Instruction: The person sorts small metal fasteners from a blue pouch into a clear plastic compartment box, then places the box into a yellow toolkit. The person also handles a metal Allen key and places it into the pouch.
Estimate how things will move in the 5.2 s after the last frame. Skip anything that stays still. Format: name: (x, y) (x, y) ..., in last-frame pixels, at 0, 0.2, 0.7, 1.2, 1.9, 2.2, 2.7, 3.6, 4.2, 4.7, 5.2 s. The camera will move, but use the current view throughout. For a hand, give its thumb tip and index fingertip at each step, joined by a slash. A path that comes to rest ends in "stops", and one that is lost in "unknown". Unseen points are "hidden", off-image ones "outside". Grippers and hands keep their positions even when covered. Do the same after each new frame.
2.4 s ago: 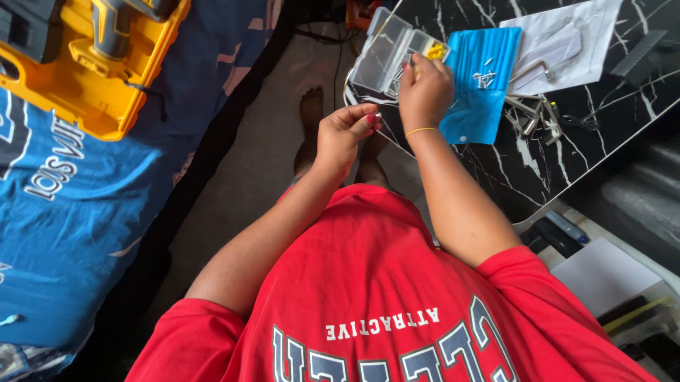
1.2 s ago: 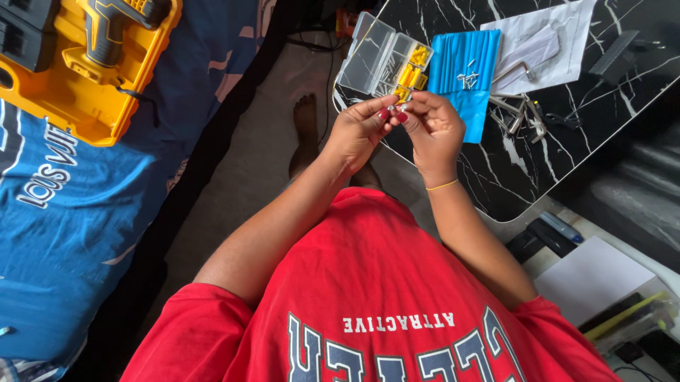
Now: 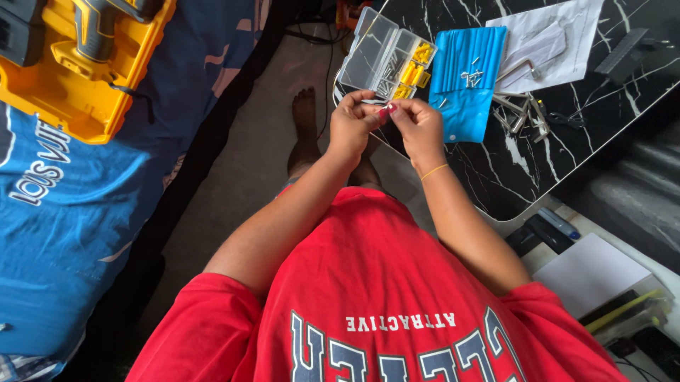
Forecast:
small silver screw: (384, 106) (393, 95) hidden hidden hidden hidden hidden hidden hidden hidden hidden
left hand: (381, 113)/(372, 94) (374, 114)/(365, 98) (371, 109)/(365, 99) (360, 108)/(355, 98) (364, 107)/(358, 97) (373, 104)/(367, 95) (359, 105)/(354, 96) (374, 94)/(379, 100) (363, 110)/(366, 111) (365, 109)/(369, 111) (374, 106)/(380, 108)
right hand: (393, 108)/(391, 101) (396, 98)/(396, 91) (409, 69)/(409, 66) (408, 68)/(411, 68) (406, 70)/(408, 68) (404, 75)/(406, 71) (382, 71)/(383, 68) (386, 93)/(382, 87) (395, 67)/(398, 69) (396, 69)/(401, 70) (412, 93)/(421, 73)

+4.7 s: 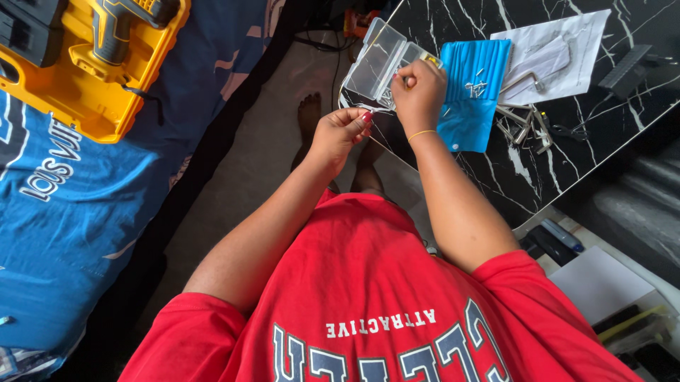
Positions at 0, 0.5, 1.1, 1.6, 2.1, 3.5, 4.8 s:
left hand: (367, 116)/(370, 118) (375, 113)/(381, 115) (372, 185)/(379, 181) (323, 123)/(326, 118) (345, 107)/(344, 108) (337, 109)/(337, 103) (329, 107)/(330, 103)
right hand: (397, 79)/(403, 79) (411, 101)/(420, 83) (374, 203)/(379, 196) (379, 148)/(379, 138) (374, 133)/(376, 122) (374, 86)/(357, 81) (378, 72)/(362, 60)

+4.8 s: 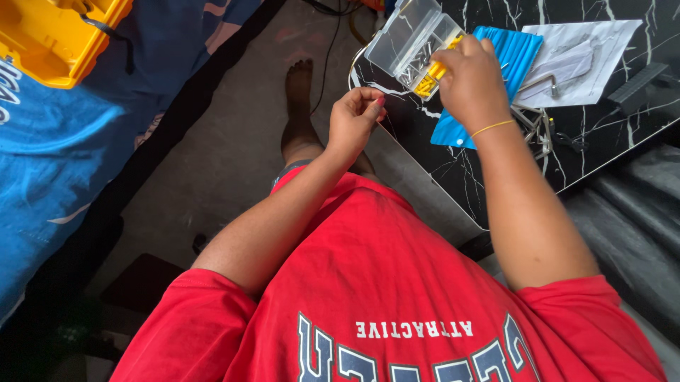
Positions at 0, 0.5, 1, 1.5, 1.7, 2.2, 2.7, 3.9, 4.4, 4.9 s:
small silver screw: hidden hidden hidden (495, 72) (495, 72) (495, 72) (495, 72) hidden (489, 83) (436, 41)
left hand: (381, 101)/(382, 97) (377, 103)/(378, 99) (379, 105)/(380, 101) (401, 113)/(401, 112) (411, 117)/(411, 117) (442, 105)/(440, 106) (448, 100)/(447, 103) (406, 99)/(407, 102) (421, 112)/(423, 114) (395, 108)/(396, 110)
right hand: (448, 74)/(435, 58) (455, 68)/(438, 51) (478, 66)/(464, 53) (490, 107)/(496, 101) (507, 101)/(516, 87) (504, 98)/(511, 97) (505, 94)/(501, 92) (507, 79)/(509, 71) (497, 83)/(504, 81) (445, 47)/(448, 44)

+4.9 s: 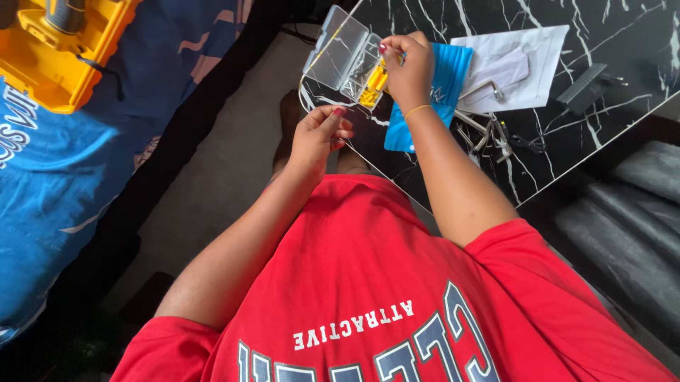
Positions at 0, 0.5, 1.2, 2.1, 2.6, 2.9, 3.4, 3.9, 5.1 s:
left hand: (339, 111)/(343, 113) (338, 100)/(342, 103) (352, 106)/(353, 109) (325, 106)/(330, 108) (314, 110)/(318, 113) (314, 111)/(318, 114) (340, 106)/(342, 109) (342, 103)/(344, 107) (297, 104)/(301, 108)
right hand: (384, 50)/(385, 47) (454, 98)/(456, 93) (440, 95)/(441, 90) (436, 75)/(438, 76) (376, 45)/(375, 40) (414, 54)/(411, 48) (432, 103)/(437, 87) (419, 93)/(423, 89) (417, 60)/(418, 48)

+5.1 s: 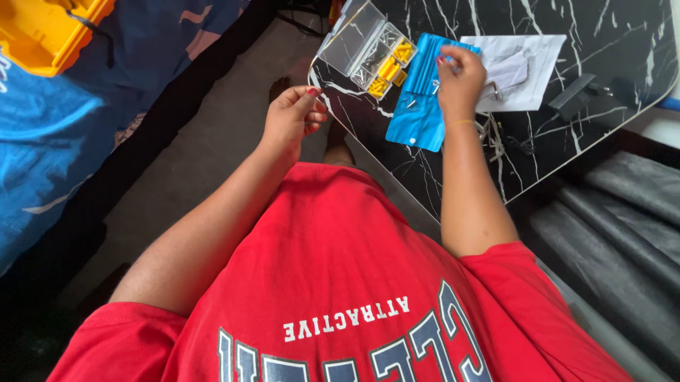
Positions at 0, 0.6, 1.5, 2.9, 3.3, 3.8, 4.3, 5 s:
left hand: (314, 90)/(317, 94) (346, 90)/(346, 95) (315, 88)/(319, 92) (313, 88)/(318, 90) (334, 84)/(337, 87) stops
right hand: (439, 60)/(442, 48) (415, 105)/(420, 101) (437, 80)/(439, 74) (409, 81)/(409, 75) (441, 94)/(444, 95) (440, 83)/(443, 82) (432, 86)/(439, 84) (415, 47)/(417, 47)

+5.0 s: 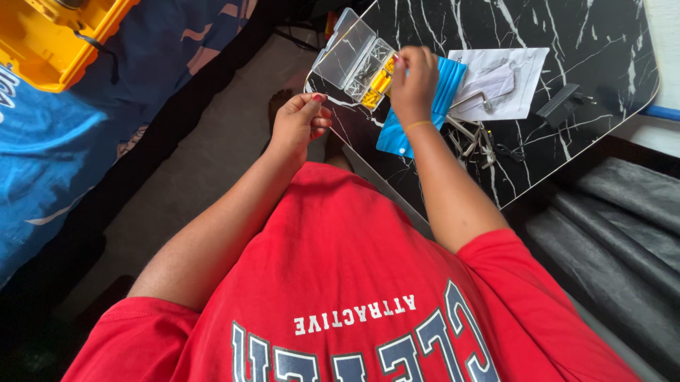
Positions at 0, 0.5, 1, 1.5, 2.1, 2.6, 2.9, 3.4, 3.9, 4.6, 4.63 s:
clear plastic compartment box: (356, 59) (356, 59) (356, 59) (388, 100) (392, 99) (442, 103) (432, 85) (344, 62) (253, 48) outside outside
left hand: (319, 97)/(322, 100) (323, 93)/(326, 92) (346, 86)/(328, 74) (350, 110)/(356, 107) (354, 110)/(359, 102) (397, 108)/(403, 107) (376, 38)/(427, 73) (271, 16)/(380, 17) (135, 33)/outside outside outside
right hand: (399, 59)/(401, 59) (420, 96)/(420, 92) (402, 150)/(398, 146) (402, 131)/(403, 134) (404, 132)/(406, 136) (458, 143)/(462, 147) (475, 139)/(477, 142) (400, 118)/(419, 72) (315, 51)/(307, 10) outside outside

